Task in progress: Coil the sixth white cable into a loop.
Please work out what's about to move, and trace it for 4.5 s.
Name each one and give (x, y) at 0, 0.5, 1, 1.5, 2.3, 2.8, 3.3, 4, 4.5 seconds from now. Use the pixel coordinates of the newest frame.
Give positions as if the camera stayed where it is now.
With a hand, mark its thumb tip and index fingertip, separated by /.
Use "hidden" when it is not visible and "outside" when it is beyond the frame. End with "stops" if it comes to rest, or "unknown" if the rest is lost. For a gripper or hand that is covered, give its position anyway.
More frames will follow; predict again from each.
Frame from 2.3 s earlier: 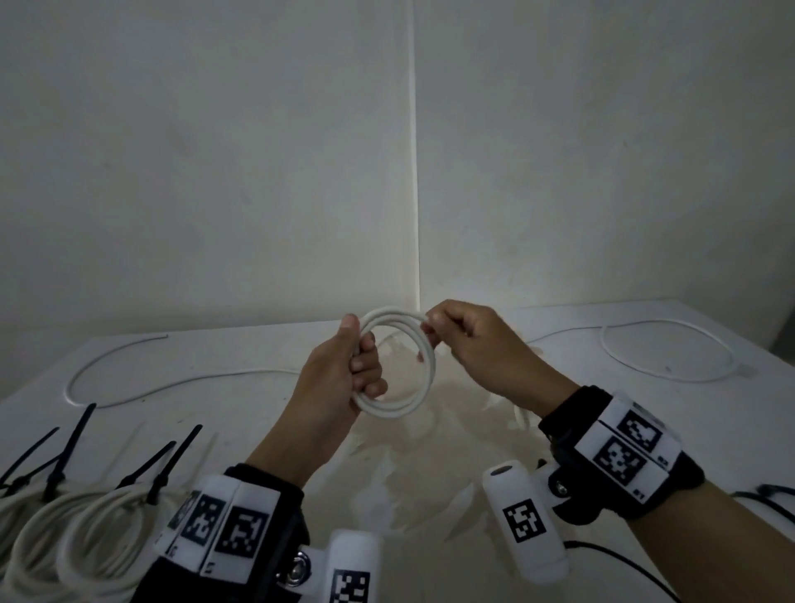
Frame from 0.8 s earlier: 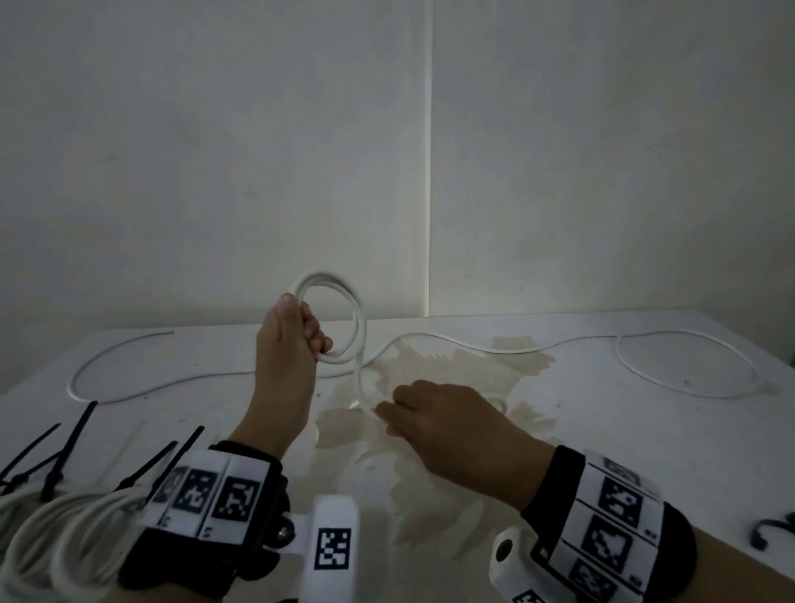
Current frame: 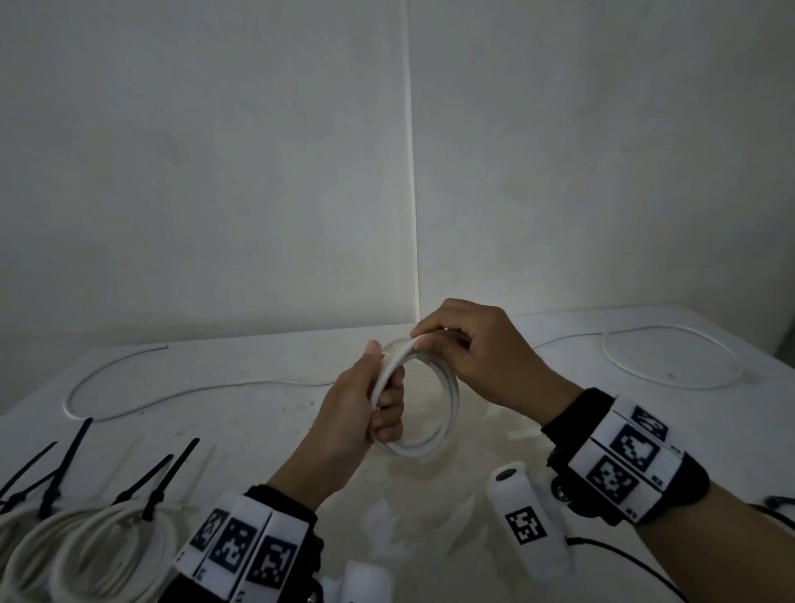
white cable: (416, 398) (413, 399) (403, 395) (414, 391) (420, 402) (434, 412) (420, 401) (406, 384) (430, 394)
left hand: (379, 340)/(400, 384) (378, 342)/(381, 386) (382, 339)/(372, 382) (375, 345)/(387, 398) (395, 335)/(392, 385) (410, 342)/(414, 395) (385, 334)/(388, 381) (364, 320)/(375, 366) (380, 361)/(414, 393)
right hand: (414, 334)/(407, 335) (409, 344)/(397, 366) (391, 329)/(382, 347) (424, 333)/(418, 361) (419, 333)/(403, 352) (413, 334)/(413, 358) (444, 338)/(435, 350) (408, 377)/(423, 386) (446, 315)/(431, 367)

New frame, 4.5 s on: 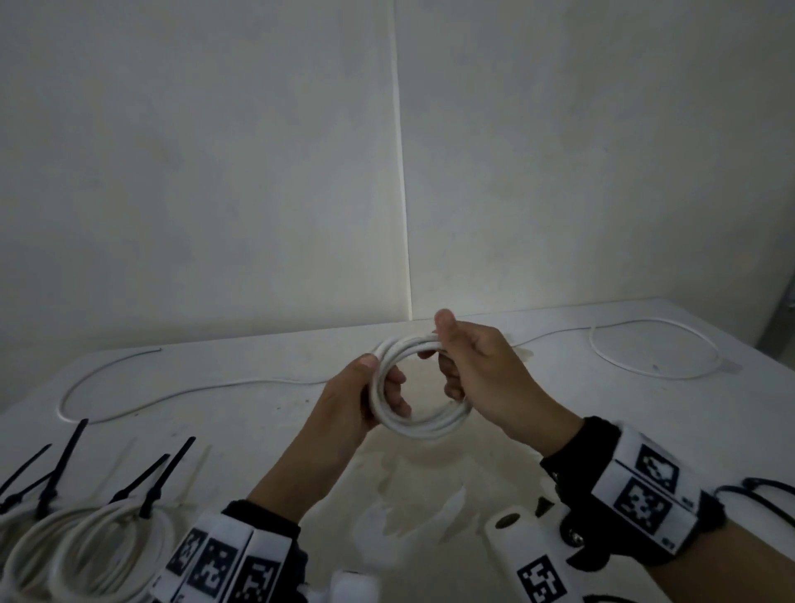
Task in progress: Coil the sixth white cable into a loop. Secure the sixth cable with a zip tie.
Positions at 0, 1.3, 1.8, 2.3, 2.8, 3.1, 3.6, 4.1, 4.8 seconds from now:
white cable: (420, 385) (420, 395) (440, 397) (454, 377) (488, 379) (521, 404) (530, 398) (552, 405) (581, 438)
black zip tie: (773, 485) (773, 485) (773, 485) (773, 485) (773, 485) (773, 485) (773, 485) (773, 485) outside
left hand: (371, 355)/(404, 385) (398, 341)/(416, 380) (409, 337)/(428, 384) (413, 322)/(427, 365) (442, 335)/(478, 365) (484, 339)/(503, 376) (497, 341)/(509, 387) (533, 350)/(546, 378) (562, 382)/(564, 404)
right hand: (434, 309)/(420, 360) (436, 326)/(402, 343) (440, 329)/(434, 359) (468, 313)/(443, 327) (485, 319)/(477, 331) (502, 334)/(494, 348) (541, 345)/(515, 341) (565, 347)/(539, 348) (756, 490)/(738, 473)

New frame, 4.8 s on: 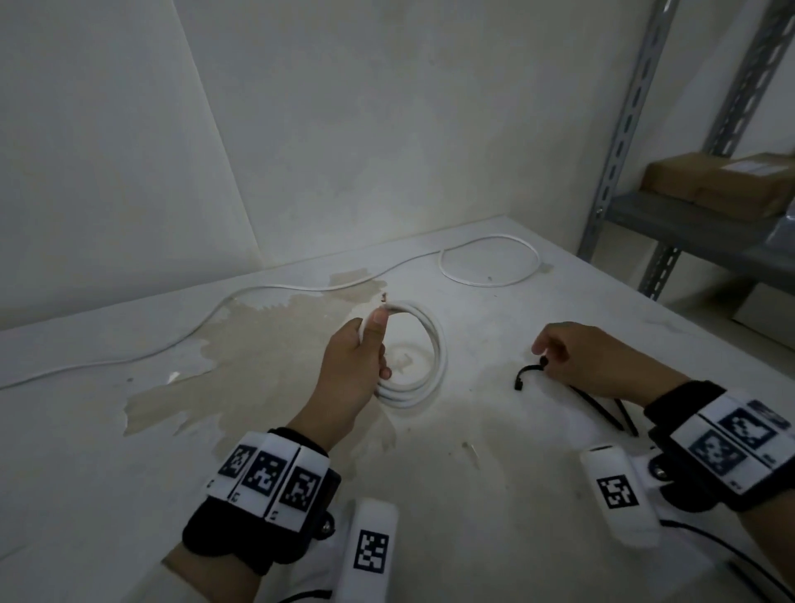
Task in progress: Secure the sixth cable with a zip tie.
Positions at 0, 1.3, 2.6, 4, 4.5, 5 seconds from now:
white cable: (405, 354) (278, 350) (241, 367) (238, 380) (235, 377) (233, 376)
black zip tie: (596, 388) (217, 312) (117, 352) (79, 332) (66, 323) (61, 321)
left hand: (379, 304)/(393, 326) (256, 313)/(266, 344) (206, 312)/(229, 305) (199, 309)/(219, 343) (193, 306)/(219, 335) (195, 303)/(216, 336)
right hand: (544, 365)/(533, 354) (290, 331)/(299, 307) (239, 363)/(211, 374) (220, 343)/(233, 380) (213, 332)/(233, 367) (220, 326)/(238, 362)

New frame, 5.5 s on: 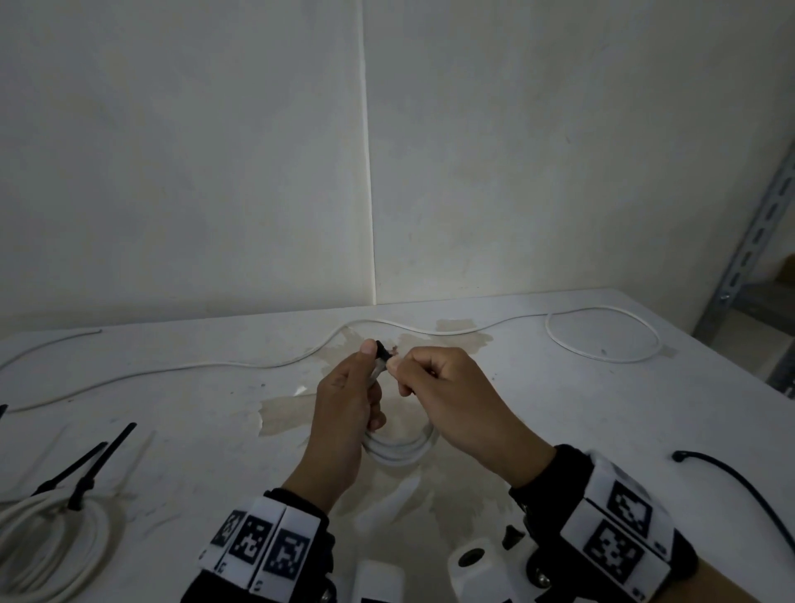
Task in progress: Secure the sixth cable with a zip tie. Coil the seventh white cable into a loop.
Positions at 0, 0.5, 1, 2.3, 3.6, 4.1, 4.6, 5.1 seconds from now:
white cable: (400, 413) (393, 406) (392, 401) (399, 431) (326, 421) (215, 451) (142, 501) (88, 544)
black zip tie: (384, 354) (382, 352) (374, 344) (416, 345) (327, 340) (226, 362) (159, 416) (113, 475)
left hand: (371, 343)/(381, 382) (369, 339)/(393, 362) (374, 338)/(395, 347) (414, 365)/(422, 381) (285, 366)/(328, 392) (201, 405)/(222, 406) (127, 450)/(148, 444) (90, 489)/(83, 478)
right hand: (390, 355)/(410, 397) (387, 366)/(389, 386) (385, 360)/(388, 375) (420, 293)/(412, 314) (340, 335)/(340, 383) (242, 364)/(218, 389) (147, 409)/(185, 387) (193, 387)/(219, 381)

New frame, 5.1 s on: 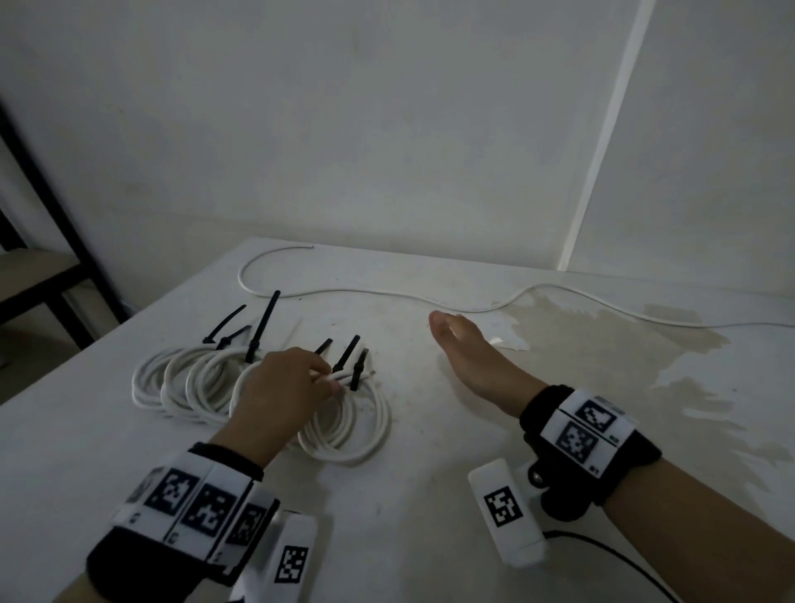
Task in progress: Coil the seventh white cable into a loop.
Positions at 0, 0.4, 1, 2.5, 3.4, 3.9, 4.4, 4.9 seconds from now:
white cable: (553, 286) (553, 286) (552, 307) (651, 224) (632, 225) (602, 242) (538, 311) (517, 301)
left hand: (341, 375)/(331, 364) (366, 308)/(357, 298) (440, 286)/(449, 264) (507, 252)/(509, 270) (488, 256)/(491, 286) (470, 212)/(491, 231) (531, 224)/(541, 220) (581, 234)/(584, 274)
right hand: (430, 312)/(433, 312) (435, 318)/(444, 304) (470, 315)/(467, 313) (777, 191)/(759, 208) (757, 224)/(743, 222) (729, 259)/(710, 263) (560, 305)/(566, 313) (593, 240)/(601, 255)

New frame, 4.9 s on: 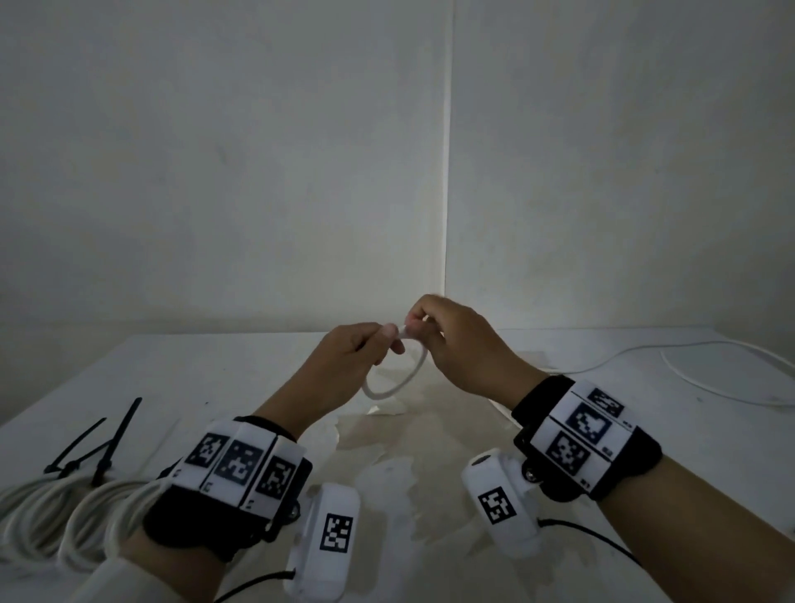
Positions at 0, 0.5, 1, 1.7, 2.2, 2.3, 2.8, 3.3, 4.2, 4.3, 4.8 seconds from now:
white cable: (404, 363) (402, 367) (409, 368) (419, 365) (410, 364) (413, 363) (422, 356) (397, 341) (356, 343) (365, 338) (381, 369)
left hand: (389, 316)/(400, 348) (391, 310)/(393, 336) (368, 309)/(382, 337) (406, 368)/(392, 344) (376, 344)/(376, 345) (386, 345)/(387, 354) (377, 328)/(403, 367) (354, 309)/(373, 332) (325, 303)/(344, 334) (340, 309)/(360, 341) (367, 318)/(385, 354)
right hand: (402, 319)/(410, 331) (419, 315)/(416, 326) (422, 325)/(419, 335) (434, 316)/(436, 330) (428, 324)/(432, 342) (435, 325)/(438, 341) (447, 315)/(448, 328) (438, 322)/(431, 324) (376, 376)/(374, 390) (369, 364)/(357, 367) (361, 335)/(364, 333)

